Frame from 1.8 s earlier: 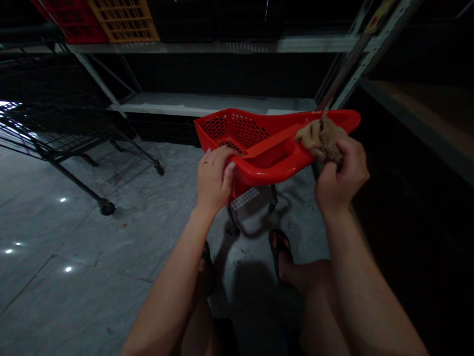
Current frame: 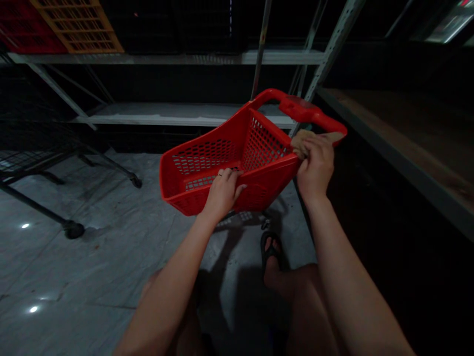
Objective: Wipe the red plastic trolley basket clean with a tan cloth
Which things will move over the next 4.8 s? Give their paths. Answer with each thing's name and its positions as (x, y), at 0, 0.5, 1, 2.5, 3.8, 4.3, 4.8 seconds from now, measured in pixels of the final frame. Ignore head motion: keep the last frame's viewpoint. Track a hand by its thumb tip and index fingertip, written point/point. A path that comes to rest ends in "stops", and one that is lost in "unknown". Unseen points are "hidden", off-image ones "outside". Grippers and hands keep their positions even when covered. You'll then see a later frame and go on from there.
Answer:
tan cloth: (305, 142) (265, 161) (235, 176) (209, 201) (251, 172) (229, 186) (271, 166)
left hand: (242, 182)/(243, 173) (234, 189)/(232, 187) (227, 199)/(221, 200) (210, 207)/(204, 211) (202, 205)/(198, 209) (220, 194)/(221, 193) (212, 203)/(223, 191)
right hand: (303, 158)/(295, 148) (273, 170)/(263, 159) (246, 187)/(233, 179) (214, 202)/(208, 199) (258, 170)/(254, 164) (238, 184)/(228, 180) (285, 161)/(277, 152)

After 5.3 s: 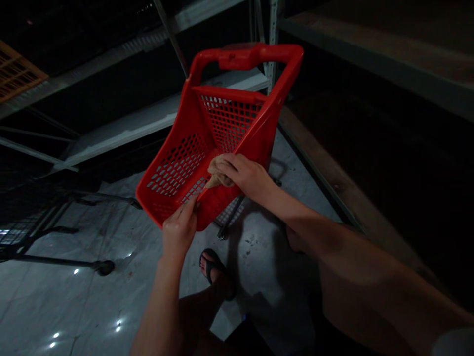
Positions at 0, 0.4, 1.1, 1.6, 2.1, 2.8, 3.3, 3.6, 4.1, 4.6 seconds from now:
red plastic shopping trolley: (213, 143) (212, 149) (214, 149) (211, 147) (211, 147) (206, 152) (199, 162) (195, 160) (197, 156) (201, 153)
tan cloth: (218, 171) (254, 134) (253, 130) (241, 160) (284, 108) (251, 144) (239, 162) (238, 185) (238, 159) (237, 168)
left hand: (191, 210)/(200, 188) (193, 214)/(196, 193) (192, 213)/(198, 194) (192, 207)/(196, 197) (193, 209)/(197, 197) (217, 172)/(219, 163) (203, 185)/(205, 180) (192, 186)/(194, 182) (193, 186)/(196, 180) (175, 196)/(177, 195)
right hand: (227, 172)/(214, 168) (269, 130)/(256, 108) (269, 135)/(257, 131) (239, 173)/(235, 170) (274, 130)/(276, 116) (258, 148)/(251, 135) (238, 171)/(239, 150) (239, 181)/(231, 183) (237, 160)/(229, 164) (239, 173)/(232, 167)

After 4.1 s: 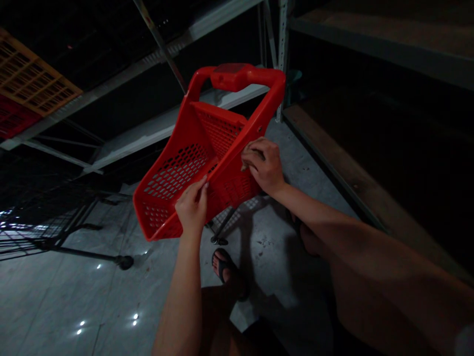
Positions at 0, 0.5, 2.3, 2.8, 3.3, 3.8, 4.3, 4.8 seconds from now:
red plastic shopping trolley: (209, 156) (212, 154) (217, 143) (217, 143) (216, 144) (217, 138) (213, 141) (209, 140)
tan cloth: (248, 158) (247, 168) (227, 198) (238, 180) (247, 165) (257, 174) (257, 157) (262, 161)
left hand: (205, 185)/(207, 180) (188, 195)/(190, 194) (212, 189)/(211, 182) (206, 192)/(207, 187) (208, 190)/(207, 185) (215, 187)/(216, 181) (214, 212)/(221, 196) (208, 218)/(216, 206)
right hand: (247, 160)/(239, 164) (249, 172)/(242, 167) (224, 196)/(223, 191) unknown

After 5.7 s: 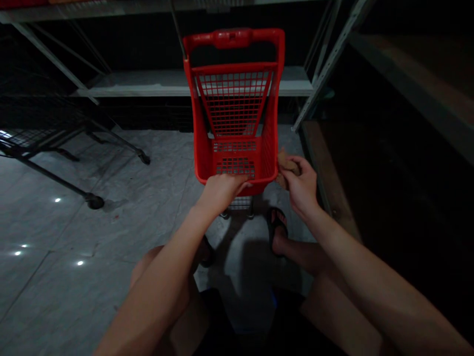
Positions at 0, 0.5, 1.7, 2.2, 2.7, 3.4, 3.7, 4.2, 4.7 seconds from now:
red plastic shopping trolley: (236, 117) (228, 120) (227, 118) (231, 115) (226, 114) (211, 117) (195, 114) (174, 129) (157, 128)
tan cloth: (287, 167) (279, 143) (272, 163) (249, 167) (283, 158) (279, 145) (248, 167) (252, 151) (238, 171)
left hand: (246, 185)/(243, 185) (249, 186)/(242, 191) (226, 186)/(225, 185) (236, 179)/(231, 182) (236, 174)/(237, 175) (242, 170)/(241, 171) (243, 165)/(239, 166) (231, 179)/(229, 173) (224, 172)/(224, 168)
right hand: (278, 170)/(284, 161) (277, 150)/(277, 138) (278, 173)/(267, 159) (244, 176)/(238, 177) (289, 165)/(279, 153) (272, 151)/(283, 134) (246, 166)/(247, 153) (249, 147)/(246, 139) (230, 175)/(232, 169)

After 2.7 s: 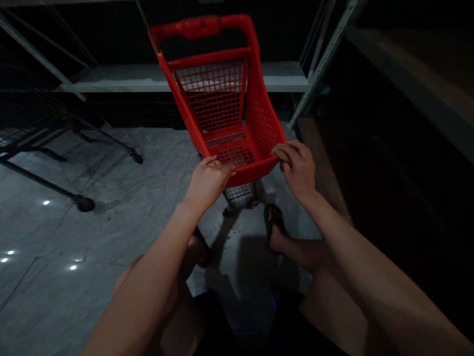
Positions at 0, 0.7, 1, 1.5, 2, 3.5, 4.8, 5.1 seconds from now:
red plastic shopping trolley: (221, 109) (205, 111) (188, 108) (165, 124) (147, 124) (155, 124) (146, 128) (150, 134)
tan cloth: (281, 154) (277, 141) (246, 164) (249, 148) (235, 169) (241, 165) (243, 150) (237, 154)
left hand: (232, 172)/(234, 173) (239, 168)/(238, 169) (240, 162)/(236, 164) (227, 177)/(226, 171) (220, 170)/(220, 165) (224, 178)/(224, 171) (205, 153)/(205, 158) (215, 159)/(227, 153)
right hand: (287, 162)/(278, 149) (270, 147)/(281, 130) (243, 163)/(244, 150) (245, 144)/(242, 136) (227, 173)/(229, 167) (239, 163)/(233, 163) (243, 166)/(231, 153) (242, 160)/(229, 146)

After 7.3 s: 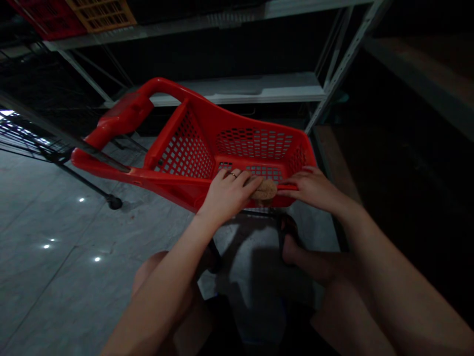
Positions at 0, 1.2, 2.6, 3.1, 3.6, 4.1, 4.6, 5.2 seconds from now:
red plastic shopping trolley: (211, 153) (199, 145) (205, 155) (210, 170) (205, 163) (206, 162) (208, 159) (215, 167)
tan cloth: (264, 189) (233, 176) (222, 188) (175, 178) (237, 208) (215, 216) (238, 217) (190, 225)
left hand: (249, 188)/(261, 178) (220, 178)/(230, 167) (233, 198)/(237, 184) (172, 192)/(164, 176) (255, 225)/(254, 209) (240, 220)/(225, 198) (248, 233)/(234, 208) (186, 231)/(176, 215)
right hand: (275, 191)/(277, 185) (266, 179)/(267, 186) (264, 197)/(265, 198) (251, 240)/(229, 220) (253, 211)/(238, 196) (267, 215)/(256, 204) (271, 208)/(268, 204) (280, 214)/(281, 215)

